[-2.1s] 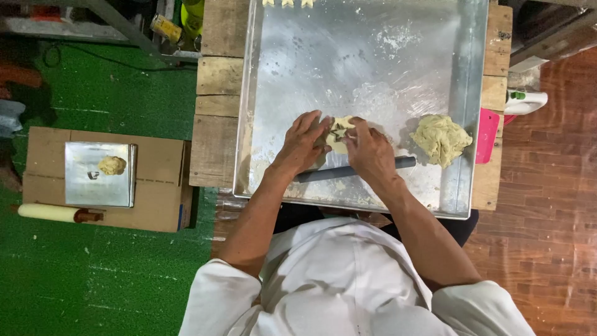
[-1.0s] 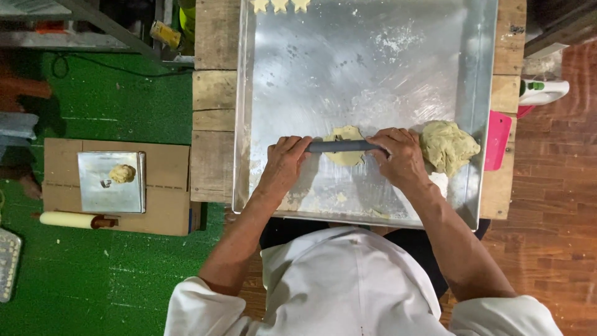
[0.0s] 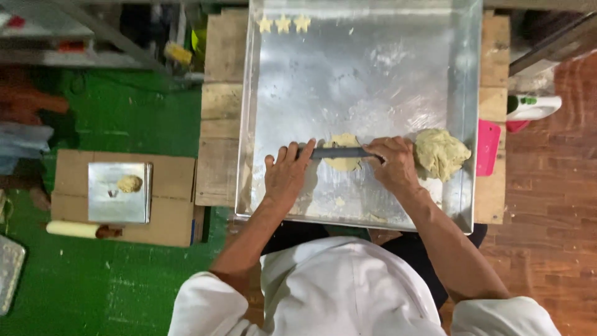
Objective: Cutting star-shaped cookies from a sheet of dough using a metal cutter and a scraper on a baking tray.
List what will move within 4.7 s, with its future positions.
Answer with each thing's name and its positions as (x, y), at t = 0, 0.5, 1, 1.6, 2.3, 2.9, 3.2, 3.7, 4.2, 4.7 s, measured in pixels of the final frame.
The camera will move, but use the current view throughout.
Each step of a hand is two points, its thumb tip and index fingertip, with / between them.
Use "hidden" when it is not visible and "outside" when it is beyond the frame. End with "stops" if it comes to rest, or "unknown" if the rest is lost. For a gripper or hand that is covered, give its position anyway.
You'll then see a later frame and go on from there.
dark gray rolling pin: (341, 152) (346, 183) (344, 191) (348, 191) stops
metal star cookie cutter: (337, 147) (337, 147) (333, 149) (333, 150) (356, 150) (351, 150) stops
left hand: (306, 162)/(311, 145) (314, 184)/(319, 170) (313, 191)/(312, 175) stops
right hand: (367, 158)/(365, 150) (372, 194)/(367, 183) (341, 159)/(340, 145) (339, 155)/(341, 148) (355, 155)/(356, 145) (359, 156)/(355, 146) (358, 156)/(353, 146) stops

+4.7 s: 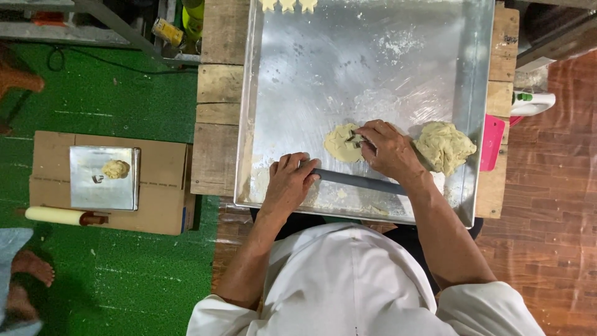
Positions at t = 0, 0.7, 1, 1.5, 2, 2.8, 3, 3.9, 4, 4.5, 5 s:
dark gray rolling pin: (357, 181) (358, 181) (358, 180) (358, 141) (359, 144) (358, 130) (355, 126) (354, 146) (356, 147) (365, 183) (365, 184)
left hand: (318, 177)/(316, 163) (318, 183)/(318, 165) (316, 182)/(320, 167) (325, 142)/(325, 131) (328, 142)/(318, 138) (326, 118)/(324, 106) (329, 112)/(327, 100) (329, 149)/(326, 137) (329, 149)/(327, 137) (340, 188)/(334, 178) (338, 181)/(335, 176)
right hand: (363, 145)/(358, 134) (386, 145)/(376, 137) (379, 190)/(378, 177) (384, 148)/(385, 137) (383, 145)/(381, 140) (380, 125)/(377, 124) (372, 128)/(371, 121) (372, 156)/(375, 147) (371, 157)/(375, 149) (375, 155)/(375, 143) (361, 152)/(362, 140)

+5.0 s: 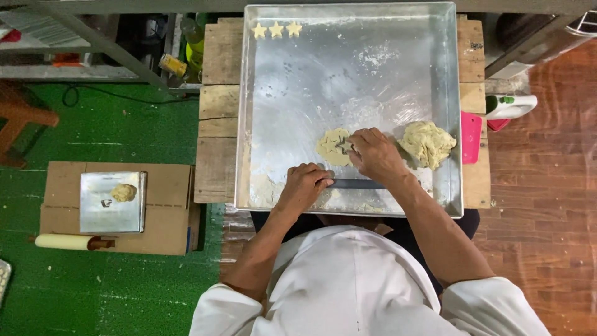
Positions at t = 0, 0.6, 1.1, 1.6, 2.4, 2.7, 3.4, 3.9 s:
metal star cookie cutter: (344, 146) (354, 157) (349, 154) (345, 157) (345, 159) (346, 157) (345, 158) (340, 159)
left hand: (332, 181)/(329, 177) (352, 166)/(346, 154) (343, 152)/(348, 152) (340, 150)/(342, 155) (339, 153)/(342, 157) (343, 154)/(347, 153) (342, 154)/(351, 149) (339, 154)/(350, 148)
right hand: (351, 153)/(350, 142) (360, 163)/(360, 155) (361, 167)/(362, 135) (355, 163)/(351, 155) (370, 159)/(366, 155) (362, 157)/(359, 148) (363, 159)/(357, 153) (356, 159)/(354, 151)

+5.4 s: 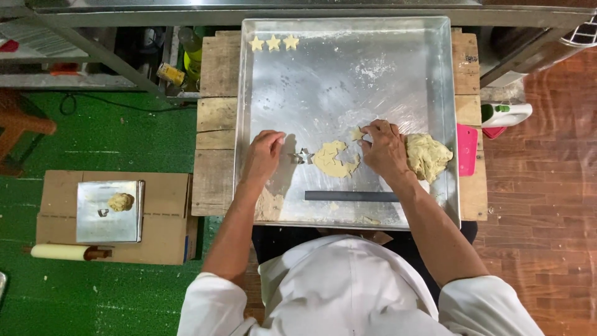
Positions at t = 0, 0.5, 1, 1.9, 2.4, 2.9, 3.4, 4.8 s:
star-shaped dough cookie: (357, 134) (336, 89) (309, 41) stops
left hand: (281, 139)/(284, 134) (288, 120)/(288, 112) (286, 114)/(286, 106) (286, 114)/(287, 105) (285, 114)/(287, 107) stops
right hand: (362, 143)/(363, 132) (341, 98)/(343, 87) (313, 49)/(316, 40) (310, 50)/(311, 39) (316, 52)/(319, 30) (336, 118)/(329, 109) (337, 151)/(332, 144) (342, 179)/(329, 181)

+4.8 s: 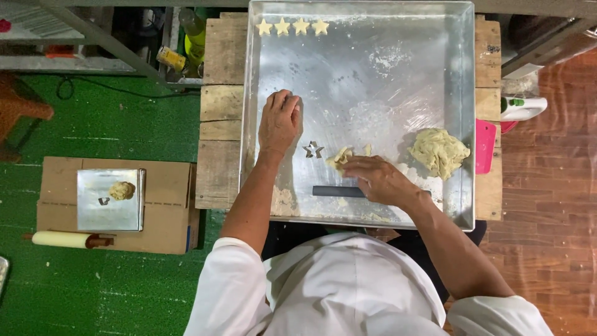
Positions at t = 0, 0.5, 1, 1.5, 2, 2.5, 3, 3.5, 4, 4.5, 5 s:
star-shaped dough cookie: hidden hidden hidden (343, 144) (357, 116) (353, 108) (342, 36) (339, 25) stops
left hand: (297, 107)/(298, 99) (297, 106)/(298, 99) (295, 105)/(295, 100) (333, 152)/(335, 146) (323, 146)/(326, 141) (293, 107)/(294, 97) (292, 101)/(292, 90) (293, 99)/(293, 89) (291, 99)/(292, 88) (291, 100)/(293, 91) (296, 102)/(297, 98)
right hand: (356, 175)/(342, 176) (347, 151)/(341, 143) (339, 152)/(334, 142) (350, 142)/(343, 122) (376, 121)/(370, 109) (363, 112)/(362, 105) (350, 42)/(351, 39) (347, 30)/(349, 26) (345, 29)/(347, 26) (351, 51)/(353, 37) (344, 168)/(342, 145)

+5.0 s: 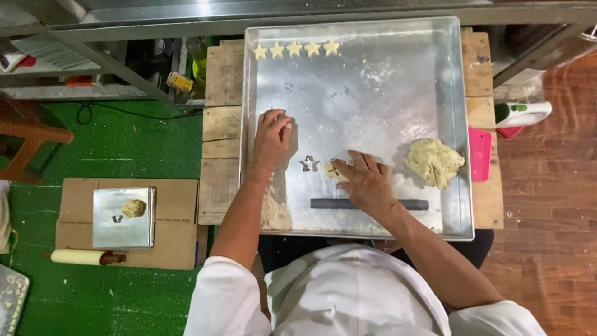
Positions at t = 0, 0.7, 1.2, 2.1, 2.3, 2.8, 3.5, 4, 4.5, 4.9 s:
metal star cookie cutter: (310, 164) (343, 183) (399, 201) (285, 146) stops
small sheet of dough: (340, 171) (406, 167) (460, 189) (456, 186) (455, 185) (442, 184) (471, 198) (365, 164) (356, 168) (360, 177)
large lump of dough: (434, 161) (434, 161) (434, 161) (434, 161) (434, 161) (442, 159) (449, 167) (440, 170) stops
left hand: (290, 124)/(290, 120) (347, 194)/(349, 179) (403, 215)/(406, 200) (310, 172)/(307, 161) (326, 178)/(326, 169) (439, 179)/(454, 167) (448, 177)/(454, 169) (371, 164)/(370, 157) (360, 164)/(349, 143) (356, 177)/(358, 173)
right hand: (339, 185)/(336, 163) (408, 176)/(407, 168) (515, 189)/(465, 177) (471, 167)/(479, 169) (433, 179)/(455, 176) (437, 187)/(449, 180) (481, 188)/(473, 174) (383, 167)/(375, 155) (366, 171)/(370, 161) (364, 184)/(364, 166)

